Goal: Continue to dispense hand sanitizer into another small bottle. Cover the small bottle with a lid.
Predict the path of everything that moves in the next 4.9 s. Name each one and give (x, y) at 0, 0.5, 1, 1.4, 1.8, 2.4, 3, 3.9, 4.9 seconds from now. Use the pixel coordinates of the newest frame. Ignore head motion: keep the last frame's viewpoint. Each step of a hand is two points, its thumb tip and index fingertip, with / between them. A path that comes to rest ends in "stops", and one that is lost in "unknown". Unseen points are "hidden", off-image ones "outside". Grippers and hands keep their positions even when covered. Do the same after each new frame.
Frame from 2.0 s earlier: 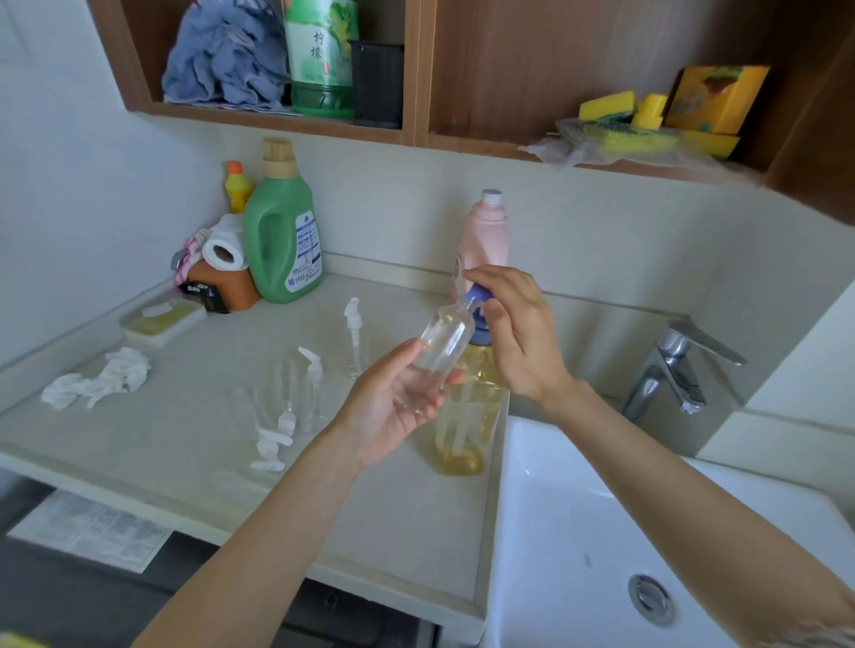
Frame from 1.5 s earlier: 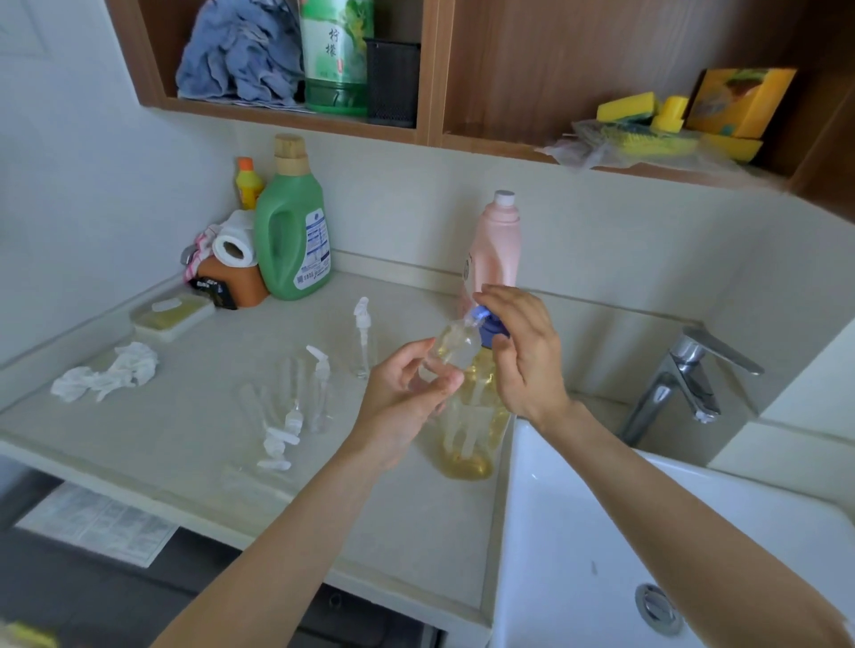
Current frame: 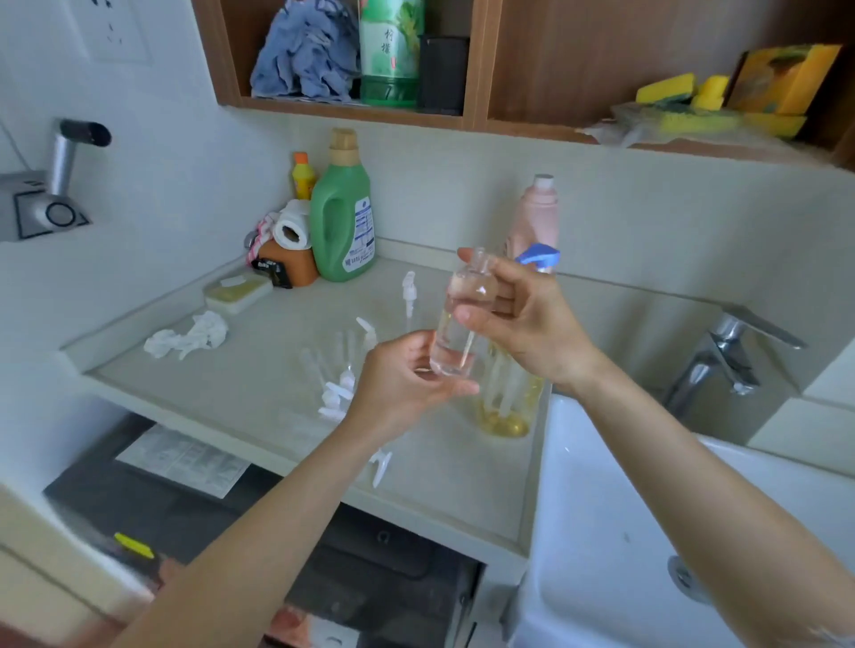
small clear plastic bottle: (462, 318) (443, 411) (438, 424) (437, 421) (437, 421) (436, 427) stops
white pump lid with tube: hidden (418, 384) (418, 378) (445, 304) (463, 286) (455, 327) (449, 385) (441, 385) hidden
left hand: (477, 386)/(465, 348) (345, 451)/(376, 426) (429, 390)/(410, 374) (423, 333)/(423, 325) (448, 358)/(444, 329) (454, 411)/(454, 392) (455, 417)/(453, 397) (457, 414)/(455, 394) (460, 416)/(455, 403)
right hand: (454, 313)/(460, 256) (433, 407)/(438, 374) (422, 436)/(431, 383) (469, 352)/(466, 327) (454, 300)/(468, 306) (453, 341)/(473, 354) (439, 397)/(465, 379) (446, 390)/(428, 359) (414, 385)/(461, 387)

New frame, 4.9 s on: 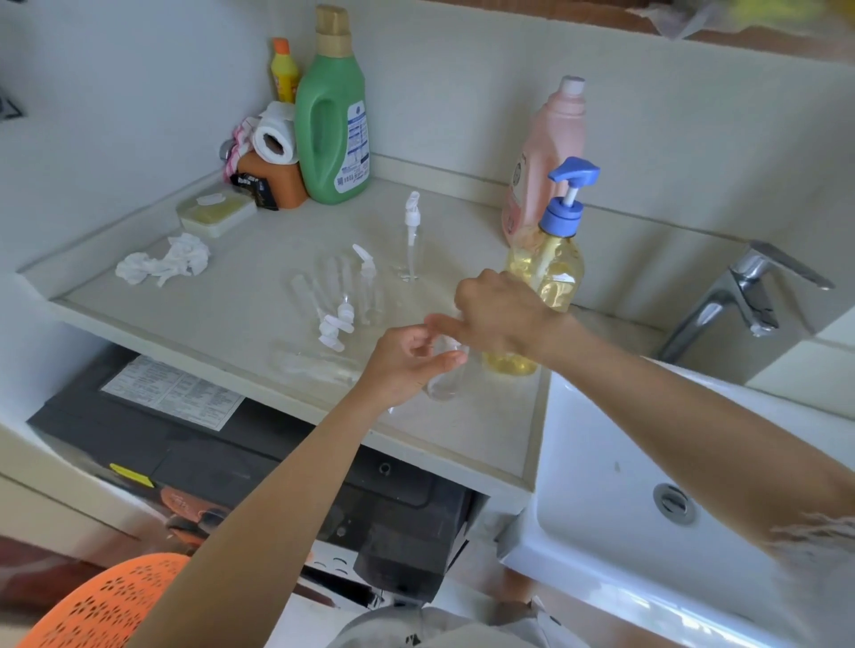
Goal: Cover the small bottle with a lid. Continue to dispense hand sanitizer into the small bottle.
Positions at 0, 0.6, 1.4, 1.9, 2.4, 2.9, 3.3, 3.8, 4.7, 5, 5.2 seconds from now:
small clear plastic bottle: (446, 370) (446, 371) (451, 372) (435, 266) stops
white pump lid with tube: hidden (455, 322) (454, 319) (452, 217) (438, 225) stops
small clear plastic bottle: (367, 298) (367, 298) (367, 298) (367, 298) (370, 304) (363, 227) (398, 254) (451, 300) (485, 352) (479, 364) (448, 390)
white pump lid with tube: (366, 263) (366, 263) (366, 263) (366, 263) (354, 219) (337, 156) (342, 179) (396, 235) (450, 291) (444, 308) (452, 290)
left hand: (470, 352)/(463, 338) (467, 353)/(462, 339) (472, 352)/(463, 346) (367, 272)/(370, 253) (388, 270)/(362, 237) (346, 190)/(346, 154) (356, 187)/(360, 179) (408, 244)/(418, 234) (459, 301)/(470, 292) (455, 319)/(461, 301) (458, 303)/(462, 284)
right hand: (423, 319)/(473, 322) (431, 328)/(464, 324) (440, 325)/(462, 330) (436, 225)/(447, 238) (425, 245)/(474, 219) (358, 232)/(391, 207) (433, 242)/(389, 271) (469, 308)/(453, 296) (485, 383)/(497, 333) (456, 399)/(460, 353) (456, 388)/(460, 371)

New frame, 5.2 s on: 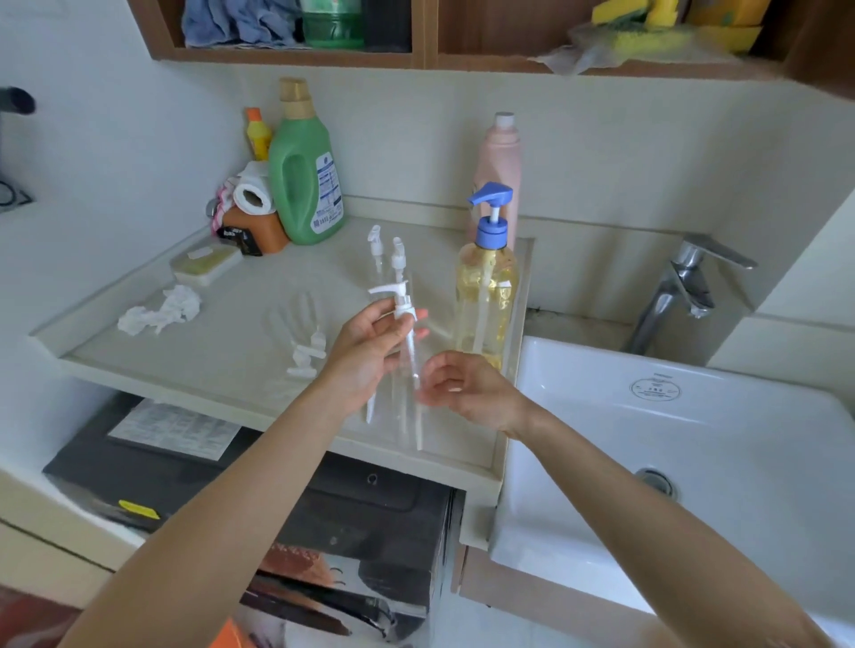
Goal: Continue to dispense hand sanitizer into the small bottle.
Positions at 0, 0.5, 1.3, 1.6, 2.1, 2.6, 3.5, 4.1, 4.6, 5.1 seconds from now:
small clear plastic bottle: (413, 394) (439, 376) (449, 371) (436, 369) (447, 252) (457, 247) (448, 239) (444, 249) (448, 256) (448, 241)
white pump lid with tube: (402, 305) (337, 243) hidden hidden (421, 347) stops
left hand: (410, 315)/(412, 299) (346, 247)/(351, 241) (439, 360)/(443, 344) (450, 387)/(451, 361) (465, 259)/(457, 236) (483, 247)/(466, 225) (463, 239)/(451, 217) (465, 258)/(447, 241) (467, 270)/(452, 245) (470, 248)/(453, 216)
right hand: (416, 391)/(420, 376) (408, 386)/(427, 351) (431, 396)/(455, 336) (464, 387)/(455, 363) (504, 183)/(486, 186) (498, 188)/(485, 190) (507, 185)/(484, 191) (514, 204)/(486, 201) (510, 233)/(480, 209) (517, 193)/(485, 183)

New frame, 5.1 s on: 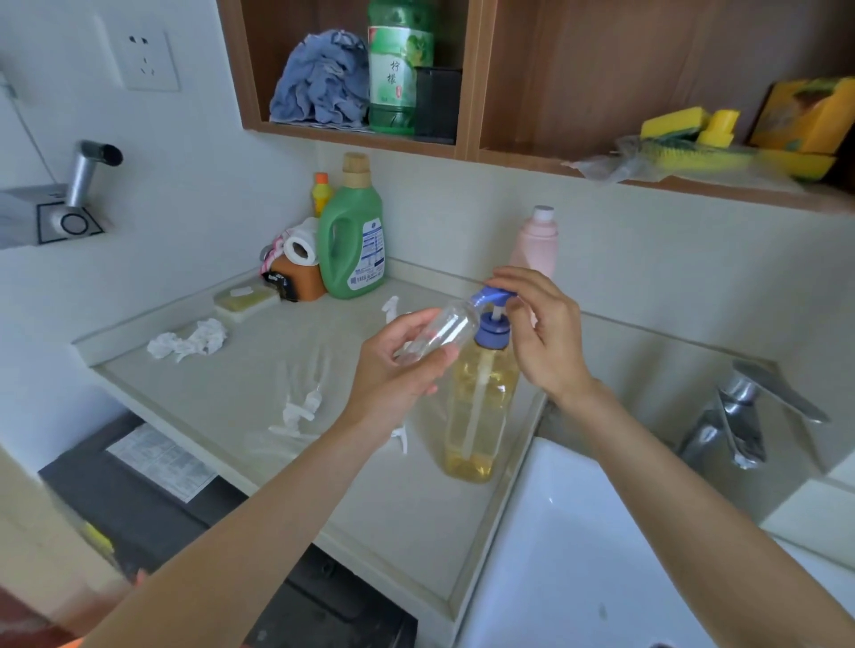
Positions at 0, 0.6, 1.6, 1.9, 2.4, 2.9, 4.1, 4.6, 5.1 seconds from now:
small clear plastic bottle: (436, 335) (436, 351) (440, 345) (445, 353) (439, 357) (439, 358) (432, 335) (422, 343) (424, 339)
left hand: (457, 346)/(444, 311) (442, 369)/(429, 341) (441, 335)/(436, 329) (436, 334)/(444, 338) (428, 334)/(443, 341) (443, 352)/(440, 342) (446, 364)/(420, 333) stops
right hand: (521, 297)/(491, 279) (510, 337)/(485, 305) (514, 308)/(485, 286) (507, 321)/(487, 291) (502, 316)/(482, 293) (507, 325)/(481, 309) (513, 296)/(482, 285) (497, 332)/(475, 306) (491, 326)/(481, 304)

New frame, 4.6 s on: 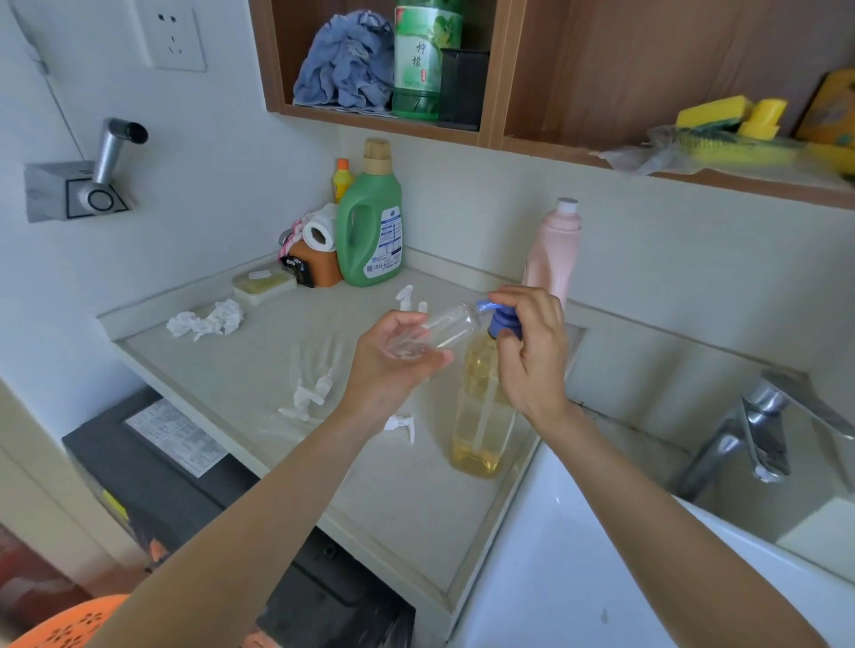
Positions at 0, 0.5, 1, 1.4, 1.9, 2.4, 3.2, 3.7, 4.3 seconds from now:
small clear plastic bottle: (433, 333) (435, 329) (439, 320) (433, 330) (435, 320) (433, 335) (439, 342) (441, 325) (451, 336)
left hand: (450, 352)/(432, 319) (455, 349)/(434, 319) (448, 344)/(432, 311) (449, 349)/(432, 317) (448, 346)/(429, 311) (450, 355)/(429, 329) (454, 363)/(441, 339) (458, 351)/(435, 322) (455, 338)/(457, 342)
right hand: (510, 326)/(489, 298) (504, 320)/(495, 297) (515, 296)/(497, 280) (510, 311)/(489, 298) (523, 289)/(503, 271) (509, 321)/(492, 302) (513, 316)/(487, 303) (522, 289)/(498, 280) (531, 275)/(500, 276)

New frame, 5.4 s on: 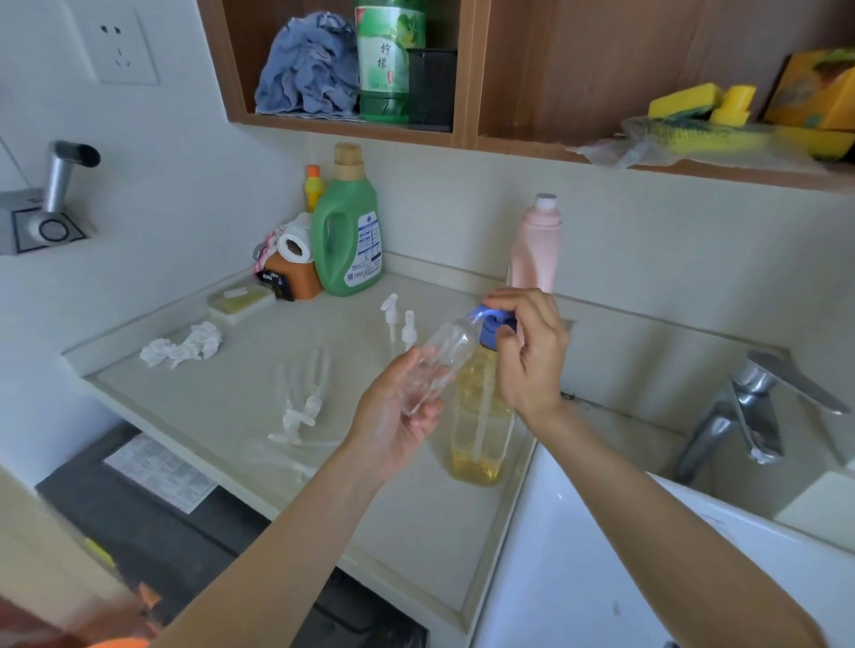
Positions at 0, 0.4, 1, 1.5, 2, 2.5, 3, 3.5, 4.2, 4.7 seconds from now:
small clear plastic bottle: (436, 365) (442, 358) (436, 366) (436, 359) (445, 359) (439, 369) (418, 362) (492, 284) (587, 285) (528, 313)
left hand: (425, 351)/(442, 356) (430, 345)/(452, 350) (429, 354)/(443, 356) (430, 348)/(444, 348) (437, 345)/(460, 356) (432, 354)/(453, 361) (419, 368)/(420, 364) (477, 350)/(509, 336) (608, 364)/(600, 337) (547, 395)/(515, 351)
right hand: (511, 323)/(485, 304) (521, 297)/(489, 286) (501, 340)/(474, 300) (507, 314)/(485, 292) (511, 293)/(486, 277) (509, 328)/(484, 305) (487, 312)/(475, 297) (487, 252)/(496, 153) (583, 223)/(544, 178) (561, 239)/(525, 202)

